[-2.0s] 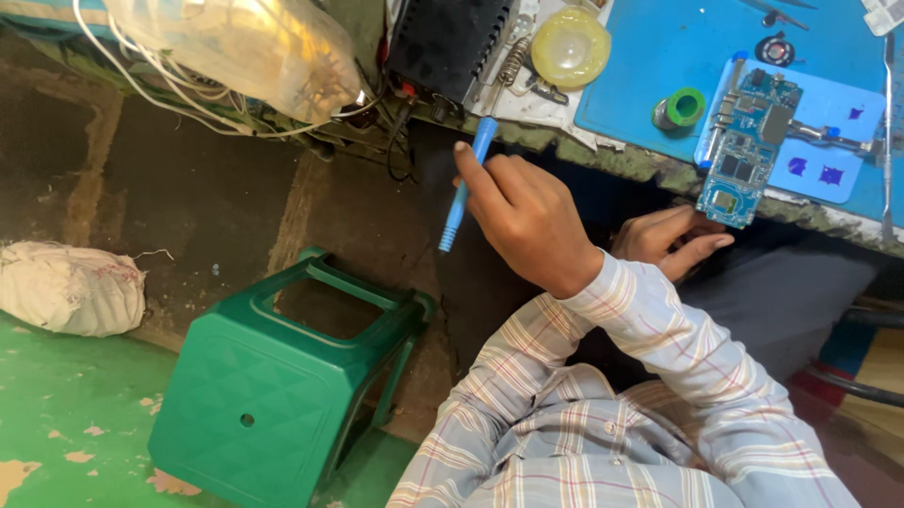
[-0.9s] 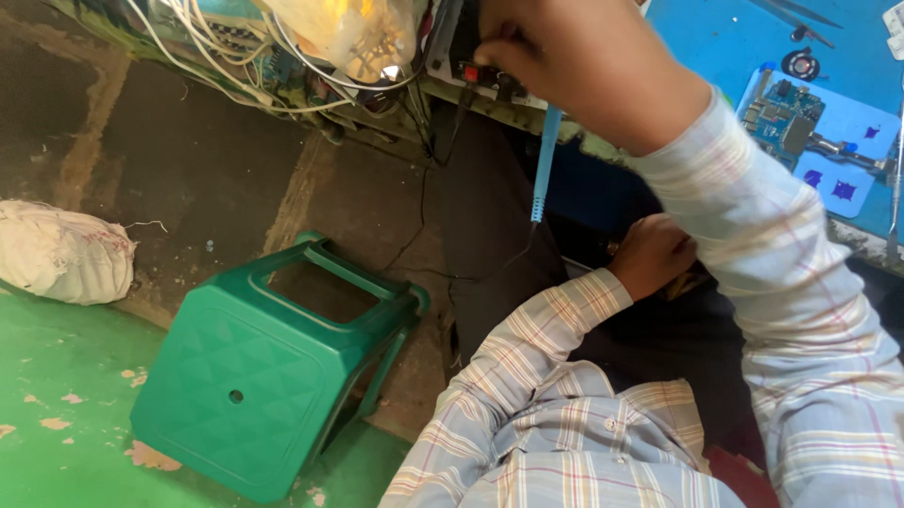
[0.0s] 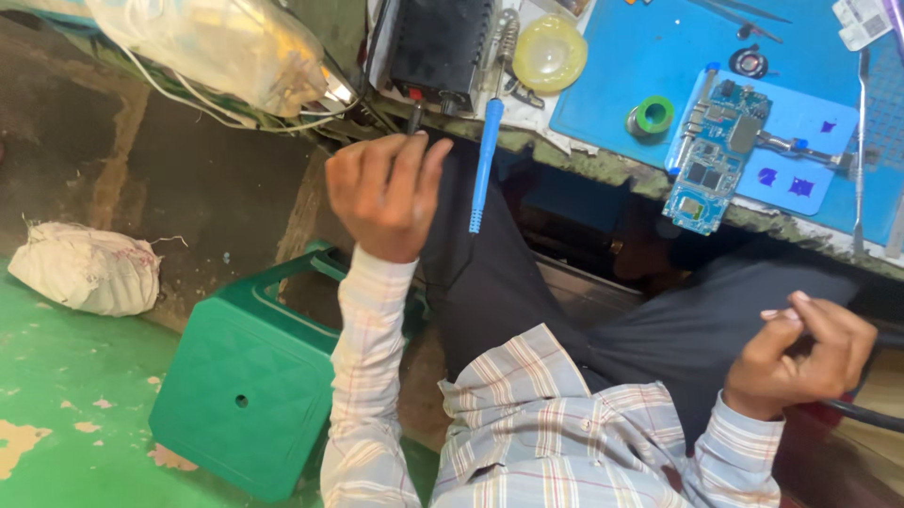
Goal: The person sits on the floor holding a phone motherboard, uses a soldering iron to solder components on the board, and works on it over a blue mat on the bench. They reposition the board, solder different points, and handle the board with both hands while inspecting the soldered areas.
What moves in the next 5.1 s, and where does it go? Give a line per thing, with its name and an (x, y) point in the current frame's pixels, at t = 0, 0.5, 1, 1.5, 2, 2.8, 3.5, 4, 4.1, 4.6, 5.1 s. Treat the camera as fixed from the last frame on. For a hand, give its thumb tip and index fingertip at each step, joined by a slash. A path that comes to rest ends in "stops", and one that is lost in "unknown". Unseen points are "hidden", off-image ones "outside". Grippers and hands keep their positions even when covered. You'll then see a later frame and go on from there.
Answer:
left hand: (436, 141)/(415, 135) (456, 116)/(436, 112) (450, 116)/(427, 115) (451, 118)/(431, 109) (447, 108)/(430, 112) (393, 172)/(383, 167) (689, 237)/(683, 197) (688, 231)/(681, 190) stops
right hand: (800, 319)/(791, 299) (787, 307)/(778, 290) (786, 308)/(777, 290) (784, 306)/(775, 288) (782, 306)/(775, 289) (786, 306)/(782, 293) (812, 191)/(834, 178) (794, 147)/(813, 150) (796, 149)/(810, 153) (829, 156)/(837, 152) (772, 137)/(777, 137)

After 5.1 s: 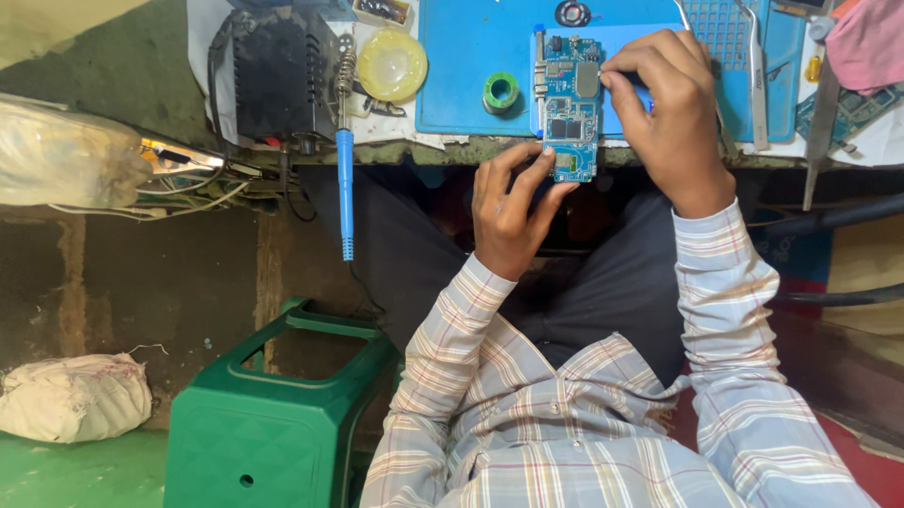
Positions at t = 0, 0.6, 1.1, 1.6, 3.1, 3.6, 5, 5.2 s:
blue phone motherboard: (572, 109) (572, 109) (572, 108) (572, 107) (583, 129) (587, 164) (554, 165) (555, 167)
left hand: (570, 184)/(549, 148) (569, 183)/(546, 150) (566, 182)/(548, 148) (564, 177)/(548, 145) (514, 157)/(518, 163) (558, 159)/(556, 146) (526, 161)/(525, 155) (523, 164)/(525, 155)
right hand: (613, 77)/(615, 76) (607, 103)/(607, 75) (606, 101)/(601, 74) (602, 93)/(605, 77) (645, 132)/(684, 74) (627, 206)/(642, 193) (607, 234)/(622, 206) (615, 237)/(630, 212)

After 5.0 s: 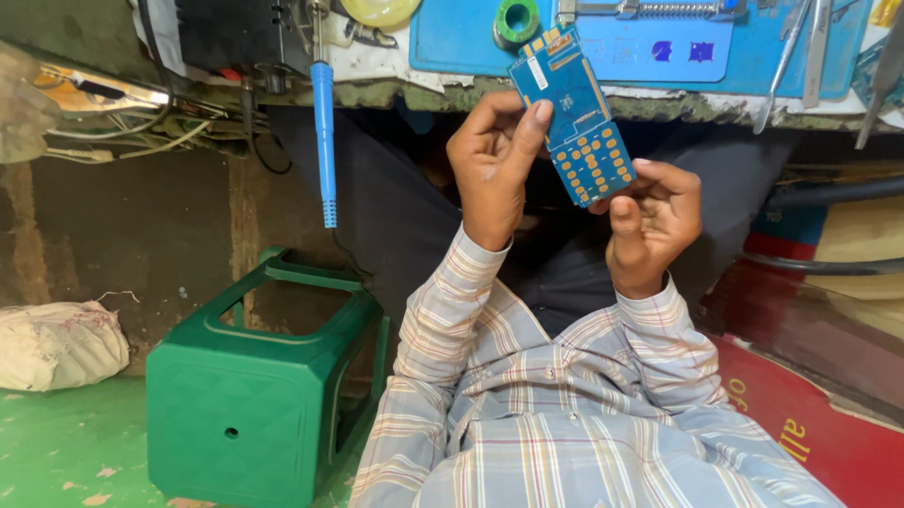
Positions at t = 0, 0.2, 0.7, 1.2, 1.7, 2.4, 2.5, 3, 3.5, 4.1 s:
blue phone motherboard: (572, 117) (573, 119) (513, 153) (532, 156) (540, 158) (574, 161) (595, 160) (595, 172) (598, 173) (588, 151)
left hand: (541, 111)/(539, 103) (538, 115)/(539, 104) (419, 112)/(540, 82) (446, 116)/(584, 86) (463, 110)/(593, 95) (554, 131)/(605, 98) (583, 142)/(603, 124) (588, 148)/(586, 153) (591, 155)/(592, 149) (580, 136)/(586, 121)
right hand: (626, 200)/(643, 168) (634, 204)/(652, 176) (644, 205)/(646, 180) (638, 200)/(631, 182) (631, 202)/(621, 188) (573, 227)/(602, 195) (592, 214)/(610, 197) (620, 198)/(618, 204) (630, 207)/(625, 211) (604, 184)/(602, 186)

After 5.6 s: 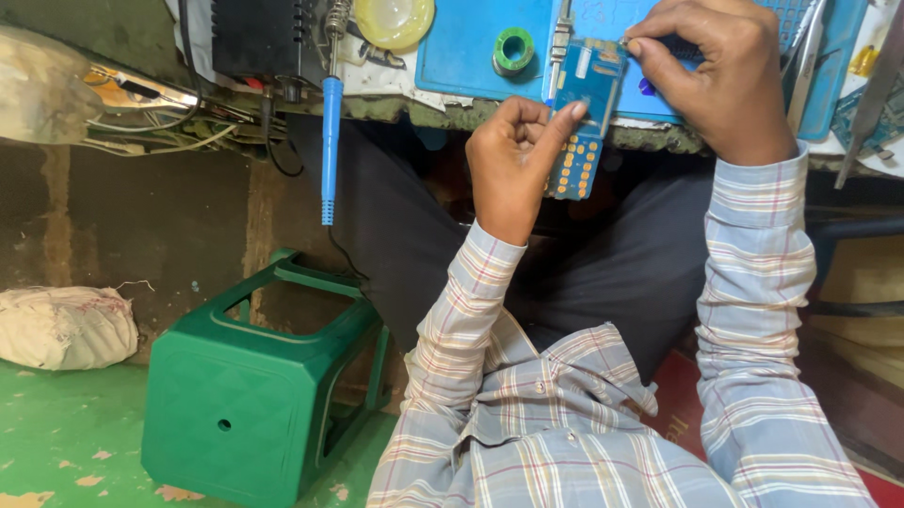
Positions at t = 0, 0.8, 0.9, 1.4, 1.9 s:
left hand: (578, 110)/(555, 131) (566, 95)/(526, 119) (562, 94)/(525, 123) stops
right hand: (644, 38)/(640, 40) (652, 48)/(645, 42) (653, 49)/(644, 41) (631, 59)/(637, 38) (634, 55)/(635, 37)

